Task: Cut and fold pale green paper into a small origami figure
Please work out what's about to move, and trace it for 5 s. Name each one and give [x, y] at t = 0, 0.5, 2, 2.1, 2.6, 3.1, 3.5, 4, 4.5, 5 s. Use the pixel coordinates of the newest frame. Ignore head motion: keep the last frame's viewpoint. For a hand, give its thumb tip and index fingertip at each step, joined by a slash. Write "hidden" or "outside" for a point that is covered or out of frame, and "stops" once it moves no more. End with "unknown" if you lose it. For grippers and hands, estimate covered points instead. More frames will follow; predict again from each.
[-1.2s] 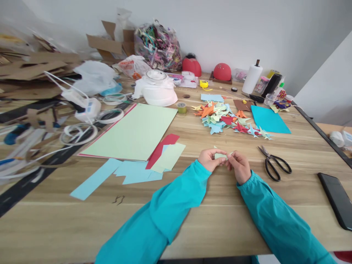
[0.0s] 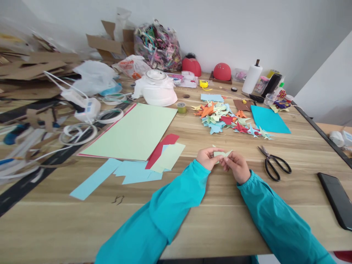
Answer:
small pale green folded paper: [222, 154] [222, 154] [223, 154] [222, 154] [226, 148] [225, 151] [228, 148] [227, 151] [226, 154] [227, 156]
left hand: [227, 157]/[225, 151] [227, 157]/[225, 151] [227, 158]/[225, 152] [228, 158]/[225, 152] [225, 154]/[225, 146] [223, 150]/[225, 147] [226, 154]/[225, 149] [227, 160]/[225, 152] [226, 153]/[225, 151] [226, 157]/[226, 151]
right hand: [224, 158]/[225, 163] [225, 156]/[225, 163] [225, 157]/[225, 163] [225, 158]/[225, 163] [230, 152]/[229, 159] [226, 155]/[232, 149] [229, 154]/[226, 152] [226, 155]/[227, 153] [228, 154]/[227, 152] [229, 153]/[227, 153]

